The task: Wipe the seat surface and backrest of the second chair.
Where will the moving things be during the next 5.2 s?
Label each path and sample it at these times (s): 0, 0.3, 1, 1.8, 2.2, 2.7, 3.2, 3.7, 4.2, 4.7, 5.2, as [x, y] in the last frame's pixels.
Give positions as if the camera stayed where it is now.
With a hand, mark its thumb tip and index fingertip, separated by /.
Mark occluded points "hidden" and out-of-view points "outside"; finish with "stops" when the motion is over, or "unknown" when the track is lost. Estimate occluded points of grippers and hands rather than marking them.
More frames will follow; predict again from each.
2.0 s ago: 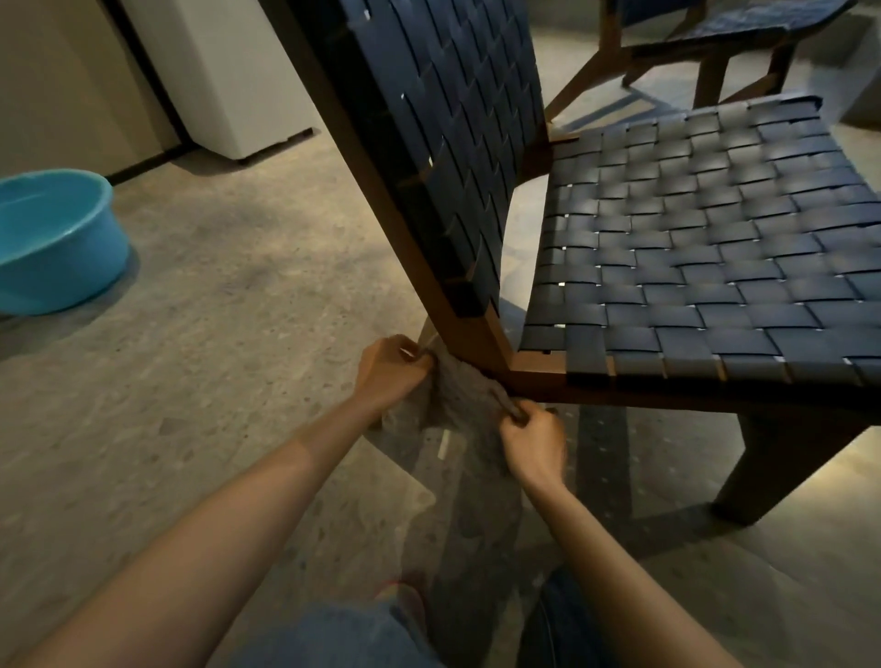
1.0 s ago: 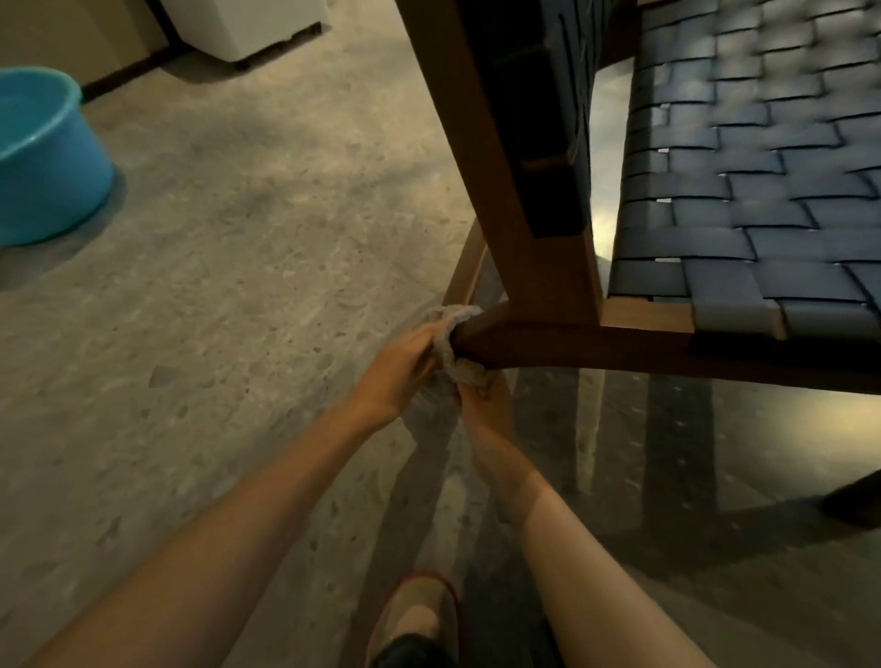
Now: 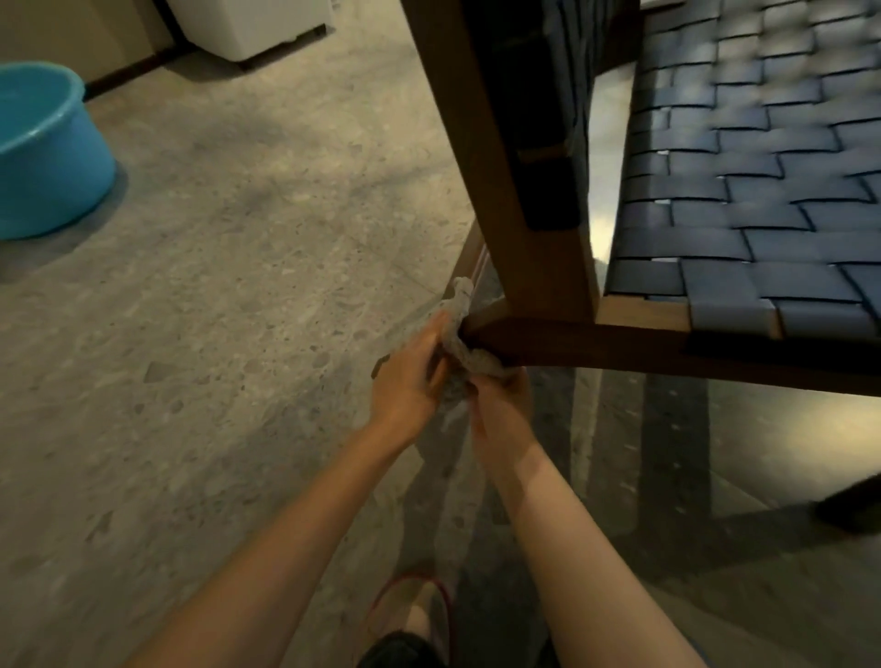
gray cleaning cloth: [463, 347] [525, 343] [514, 355] [573, 17] outside hidden [555, 13] outside outside outside [567, 60]
left hand: [451, 352]/[451, 303] [509, 325]/[506, 270] [496, 340]/[495, 359] unknown
right hand: [468, 369]/[475, 348] [515, 364]/[534, 341] [531, 367]/[540, 371] outside outside unknown

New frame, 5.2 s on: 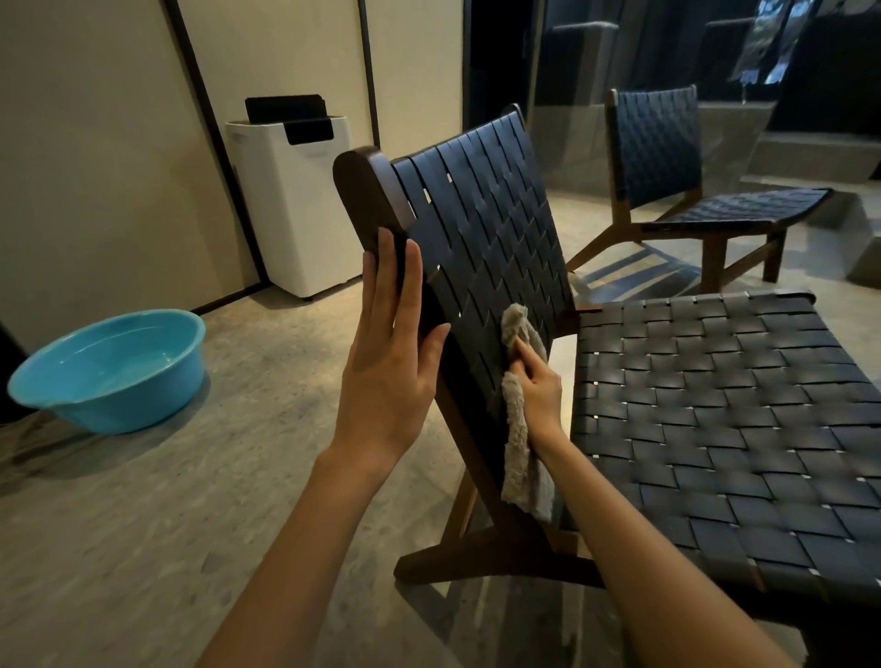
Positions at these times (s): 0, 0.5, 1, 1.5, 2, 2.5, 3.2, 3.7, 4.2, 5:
gray cleaning cloth: [520, 413] [522, 438] [515, 415] [534, 416] [504, 353] [458, 126] [485, 267] [472, 178] [512, 372] [474, 177]
left hand: [446, 323]/[406, 242] [453, 335]/[404, 243] [452, 330]/[404, 248] [465, 340]/[433, 269] [433, 250]/[444, 197] [370, 36]/[376, 45] [444, 137]/[437, 119] [447, 141]/[435, 130] [459, 171]/[458, 133] [447, 146]/[446, 117]
right hand: [511, 359]/[512, 333] [524, 373]/[525, 353] [509, 361]/[508, 330] [548, 359]/[547, 332] [497, 295]/[490, 271] [460, 74]/[459, 67] [487, 235]/[493, 239] [463, 161]/[465, 160] [521, 334]/[524, 333] [471, 150]/[481, 141]

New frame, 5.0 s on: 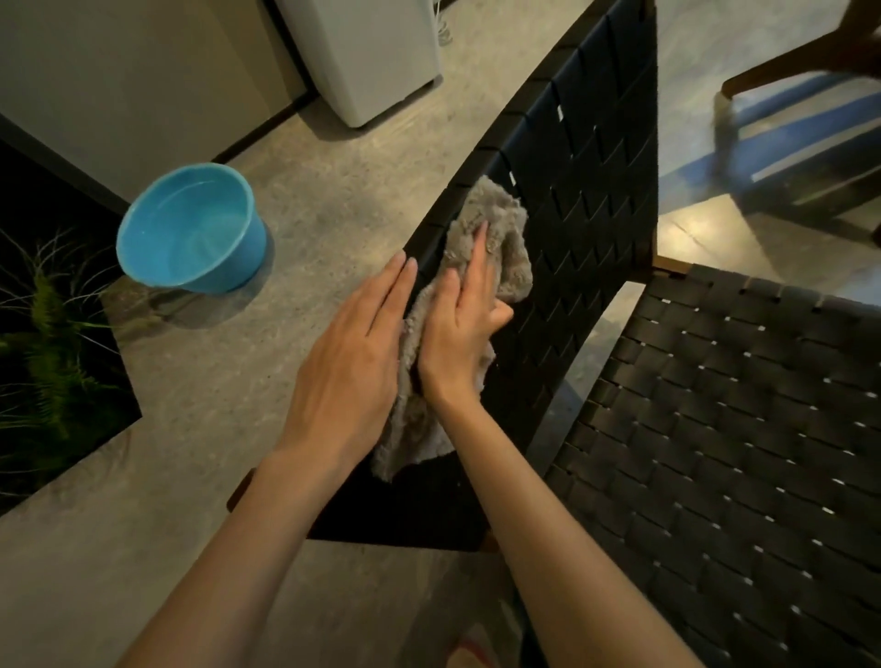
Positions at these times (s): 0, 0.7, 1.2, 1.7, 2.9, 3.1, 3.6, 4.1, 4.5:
gray cleaning cloth: [454, 317] [532, 414] [525, 257] [556, 285] [586, 160] [592, 246] [585, 324] [629, 67] [620, 166]
left hand: [401, 328]/[411, 256] [471, 315]/[499, 249] [449, 271]/[485, 182] [520, 202]/[535, 138] [548, 134]/[566, 65] [555, 152]/[585, 90] [572, 159]/[595, 111] [552, 139]/[583, 47] [592, 121]/[625, 50]
right hand: [459, 268]/[489, 222] [560, 375]/[568, 373] [529, 220]/[552, 182] [562, 252]/[586, 221] [592, 125]/[614, 84] [606, 215]/[630, 186] [613, 293]/[617, 294] [631, 32]/outside [639, 123]/[659, 90]

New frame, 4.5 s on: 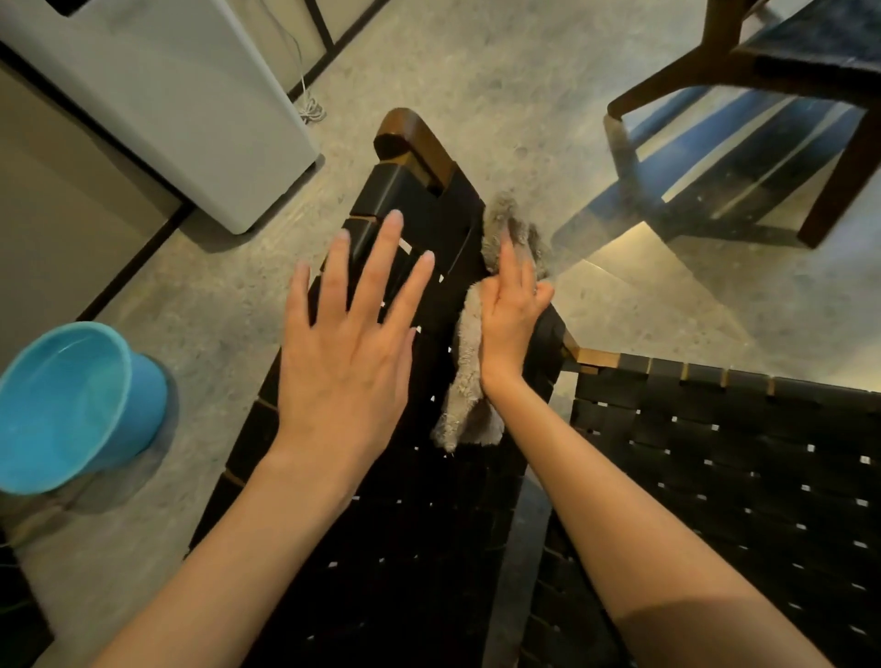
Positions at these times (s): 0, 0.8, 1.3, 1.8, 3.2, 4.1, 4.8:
gray cleaning cloth: [486, 328] [528, 422] [505, 485] outside outside outside [408, 165]
left hand: [409, 336]/[419, 250] [469, 391]/[485, 328] [430, 492]/[435, 413] unknown
right hand: [492, 275]/[506, 230] [554, 378]/[564, 358] [524, 444]/[536, 396] outside outside outside [396, 221]/[430, 226]

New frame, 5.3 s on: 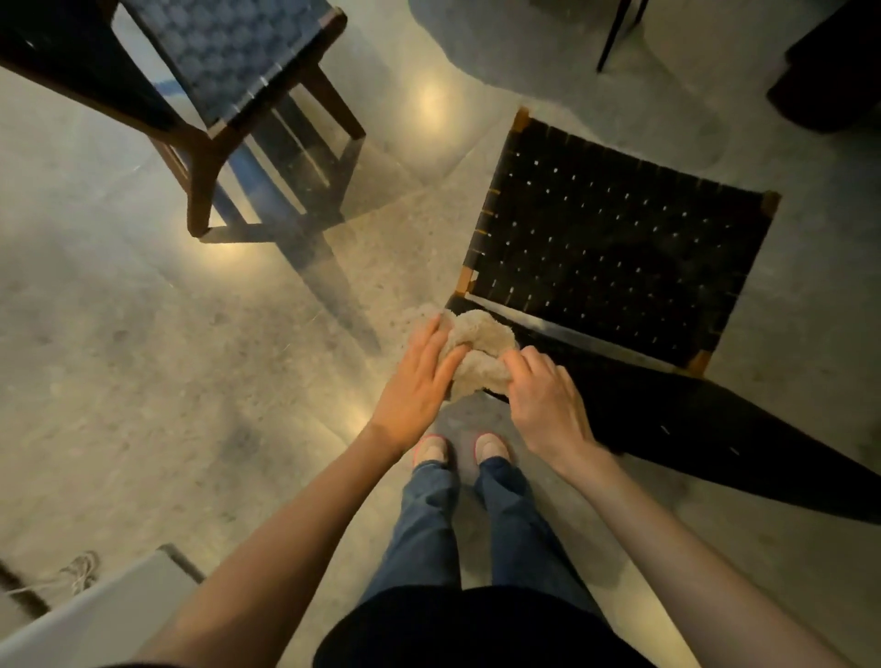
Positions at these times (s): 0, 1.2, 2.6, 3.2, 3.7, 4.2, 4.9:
gray cleaning cloth: [475, 353] outside outside outside [649, 527] [624, 435] [624, 462]
left hand: [458, 387]/[465, 334] [876, 542]/outside [864, 581]/outside [706, 629]/[690, 574] [658, 505]/[658, 491] [621, 437]/[625, 405] [611, 443]/[613, 445]
right hand: [513, 379]/[504, 367] outside outside [745, 663]/outside [678, 522]/[693, 505] [651, 440]/[646, 427] [653, 449]/[655, 446]

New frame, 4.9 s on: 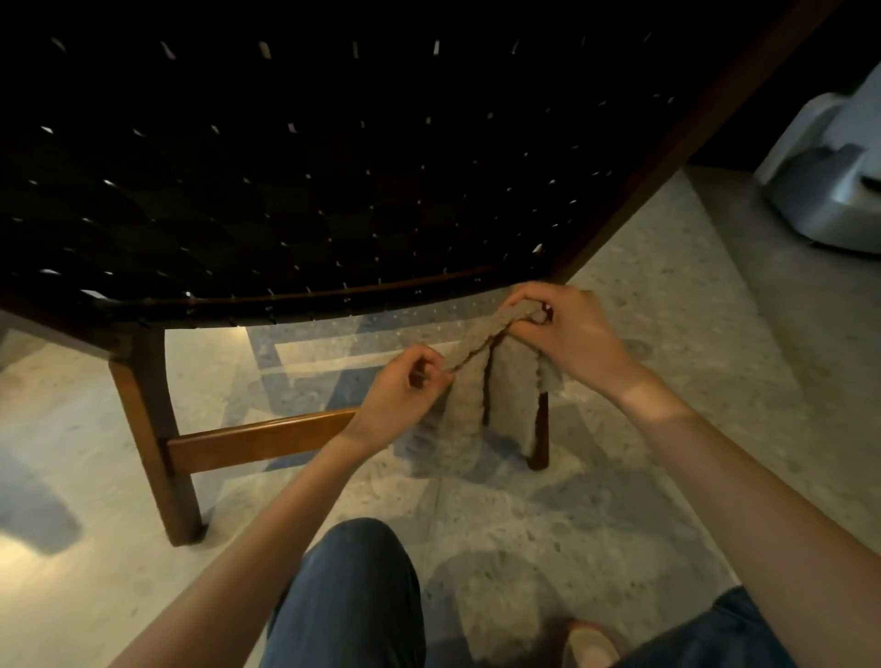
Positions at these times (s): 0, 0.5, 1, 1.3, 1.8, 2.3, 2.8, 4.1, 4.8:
gray cleaning cloth: [485, 388] [455, 401] [451, 387] [416, 403] [450, 368] [408, 390] [434, 411] [484, 364] [770, 177]
left hand: [450, 375]/[448, 370] [414, 368]/[414, 369] [420, 342]/[432, 339] [403, 349]/[379, 331] [419, 389]/[427, 353] [389, 346]/[381, 335] [420, 373]/[427, 348] [451, 325]/[431, 262] [567, 197]/[604, 127]
right hand: [501, 324]/[498, 313] [505, 313]/[503, 318] [468, 380]/[470, 353] [441, 359]/[435, 349] [460, 312]/[451, 306] [431, 339]/[436, 313] [433, 334]/[427, 313] [502, 325]/[499, 293] [851, 125]/[866, 148]

